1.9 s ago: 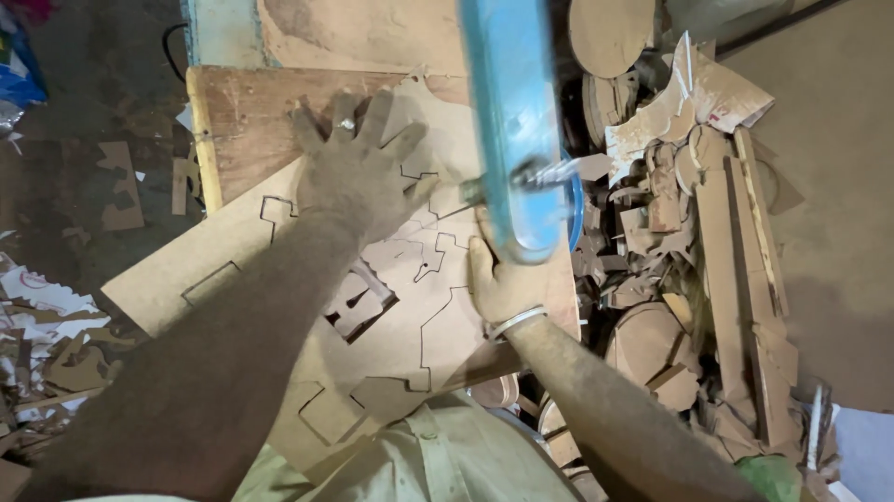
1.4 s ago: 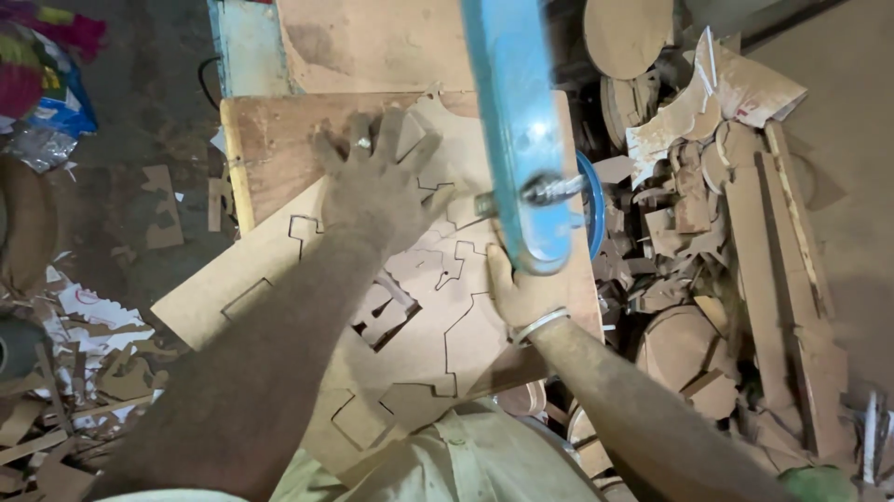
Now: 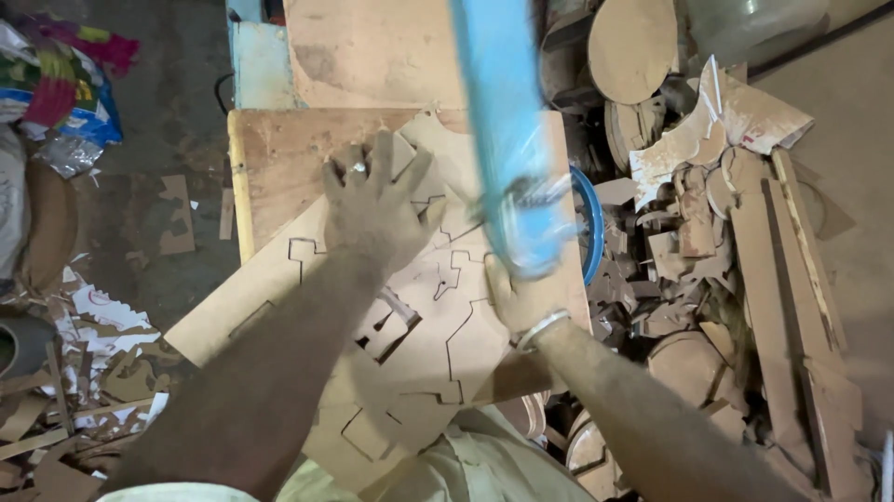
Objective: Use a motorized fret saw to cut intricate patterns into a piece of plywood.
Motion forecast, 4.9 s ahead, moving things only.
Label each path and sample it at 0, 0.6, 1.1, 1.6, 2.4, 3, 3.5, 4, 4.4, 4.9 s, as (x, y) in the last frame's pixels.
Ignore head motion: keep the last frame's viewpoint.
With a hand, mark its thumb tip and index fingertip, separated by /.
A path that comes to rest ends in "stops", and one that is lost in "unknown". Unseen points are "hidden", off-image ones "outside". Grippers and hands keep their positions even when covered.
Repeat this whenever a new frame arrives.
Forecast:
plywood sheet with traced pattern: (374, 310) (380, 316) (380, 317) (378, 318) (371, 313) (368, 310) (374, 310) (379, 310) (408, 321) (453, 324)
left hand: (440, 205)/(423, 150) (437, 209)/(417, 157) (438, 204)/(416, 153) (439, 201)/(418, 149) (440, 201)/(420, 151) (444, 195)/(422, 140) (444, 194)/(421, 142) (437, 187)/(409, 134) (410, 212)/(386, 147) (407, 250)/(362, 186)
right hand: (490, 259)/(489, 225) (492, 259)/(489, 232) (495, 265)/(488, 239) (497, 265)/(495, 235) (484, 264)/(489, 224) (486, 264)/(494, 229) (486, 259)/(491, 220) (489, 250)/(489, 213) (489, 234)/(479, 198) (476, 219)/(476, 173)

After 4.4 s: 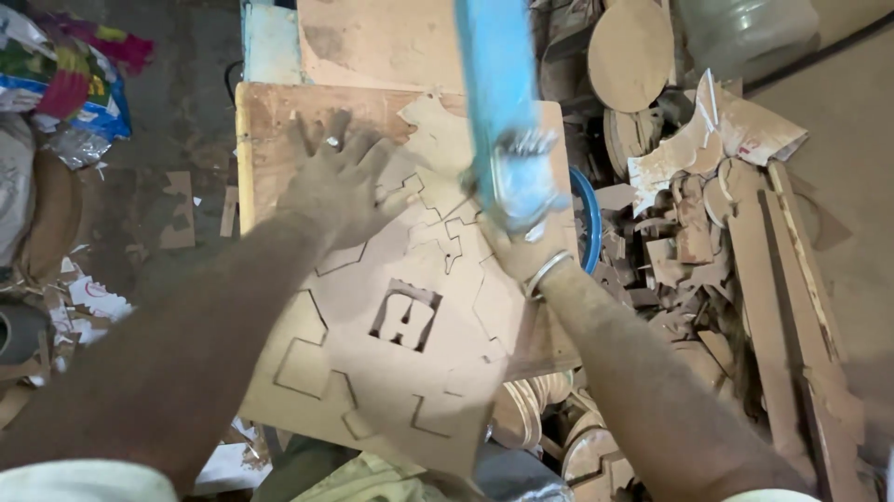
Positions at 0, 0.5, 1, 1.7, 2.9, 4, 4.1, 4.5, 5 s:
plywood sheet with traced pattern: (401, 304) (444, 307) (469, 289) (474, 286) (473, 281) (474, 278) stops
left hand: (406, 199)/(385, 139) (402, 233)/(361, 173) (400, 230)/(353, 189) (411, 232)/(396, 178) (409, 223)/(390, 174) (402, 215)/(390, 174) stops
right hand: (480, 223)/(471, 188) (468, 208)/(469, 165) (457, 252)/(465, 203) (468, 276)/(459, 219) (466, 271)/(462, 212) (469, 266)/(463, 208) stops

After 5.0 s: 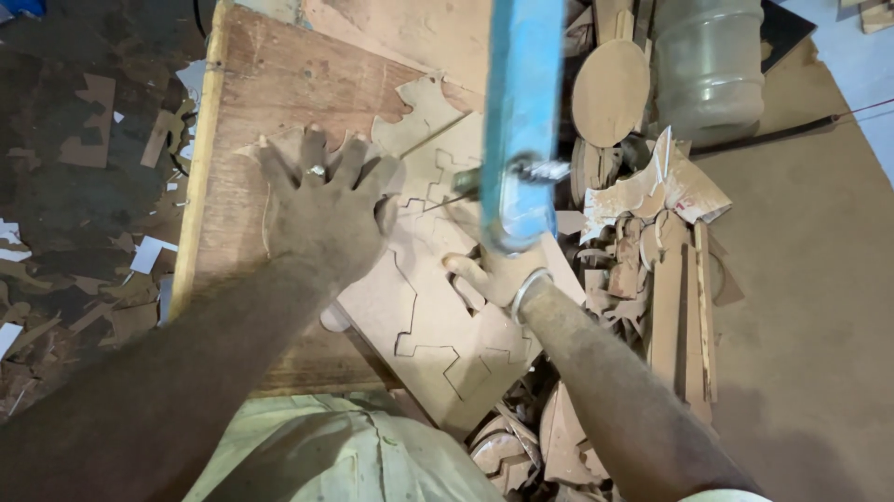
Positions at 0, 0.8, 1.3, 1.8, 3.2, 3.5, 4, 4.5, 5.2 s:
plywood sheet with traced pattern: (455, 283) (463, 268) (468, 264) (487, 237) (482, 207) (482, 206) (478, 199) (480, 196) (478, 188)
left hand: (394, 203)/(388, 164) (394, 200)/(389, 151) (389, 211)/(392, 156) (395, 231)/(384, 181) (404, 229)/(378, 183) (404, 229)/(376, 182) (410, 235)/(385, 184) stops
right hand: (445, 265)/(453, 209) (452, 251)/(454, 199) (446, 244)/(464, 199) (455, 232)/(462, 195) (449, 205)/(437, 161) (450, 199)/(447, 151) (556, 161)/(572, 130) (577, 119)/(561, 109) (570, 134)/(574, 115)

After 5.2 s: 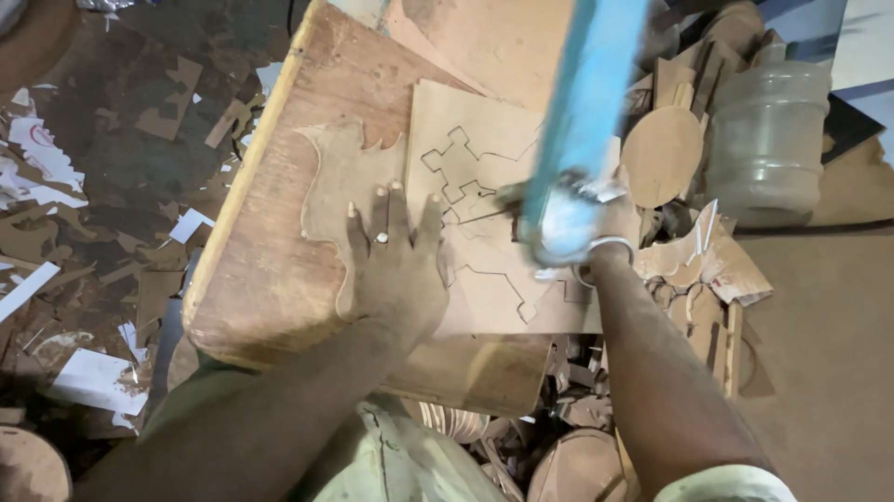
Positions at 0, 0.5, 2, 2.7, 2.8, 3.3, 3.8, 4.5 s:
plywood sheet with traced pattern: (511, 226) (512, 224) (498, 284) (477, 301) (476, 300) (472, 310) stops
left hand: (443, 248)/(428, 198) (446, 248)/(435, 197) (421, 220)/(449, 183) (408, 257)/(451, 180) (406, 279)/(455, 177) (431, 215)/(460, 179) (431, 214)/(461, 175) (436, 195)/(463, 168)
right hand: (611, 194)/(618, 177) (609, 190)/(604, 182) (571, 330)/(606, 335) (486, 274)/(508, 250) (482, 277)/(507, 239) stops

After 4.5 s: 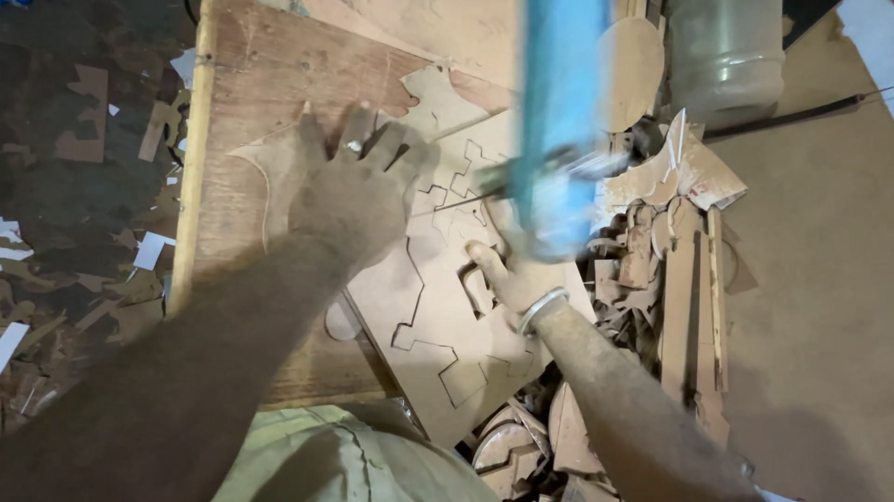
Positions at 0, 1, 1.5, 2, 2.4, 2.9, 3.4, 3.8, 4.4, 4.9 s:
plywood sheet with traced pattern: (464, 282) (459, 282) (462, 280) (463, 279) (462, 281) (464, 277) (459, 271) (458, 267) (429, 288) (364, 295)
left hand: (407, 176)/(430, 138) (417, 165)/(417, 129) (414, 167)/(411, 131) (411, 166)/(409, 137) (411, 162)/(415, 125) (415, 160)/(409, 124) (410, 159)/(408, 121) (402, 160)/(391, 119) (432, 156)/(444, 130) (465, 190)/(483, 174)
right hand: (471, 250)/(492, 197) (465, 246)/(491, 194) (467, 244)/(489, 193) (466, 243)/(492, 187) (471, 244)/(490, 190) (471, 240)/(492, 191) (466, 235)/(487, 184) (462, 233)/(488, 194) (450, 299)/(487, 251) (371, 407)/(416, 338)

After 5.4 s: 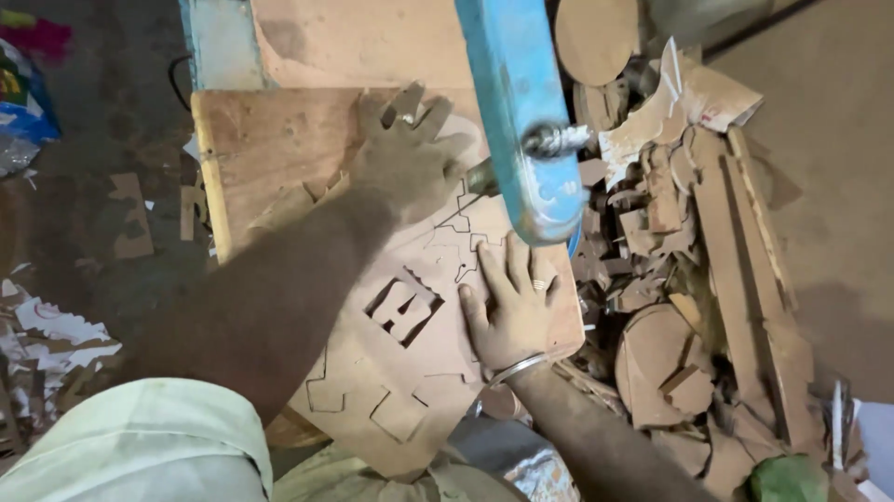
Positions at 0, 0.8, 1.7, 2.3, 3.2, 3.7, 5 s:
plywood sheet with traced pattern: (400, 296) (402, 293) (418, 290) (427, 285) (439, 280) (442, 272) (445, 266)
left hand: (464, 173)/(467, 135) (462, 160)/(458, 121) (443, 145)/(428, 103) (433, 141)/(417, 101) (427, 136)/(408, 99) (420, 134)/(401, 102) (423, 170)/(420, 129)
right hand: (463, 293)/(482, 245) (468, 290)/(481, 246) (482, 271)/(485, 232) (484, 259)/(489, 227) (486, 248)/(484, 202) (476, 230)/(476, 182) (456, 249)/(466, 196)

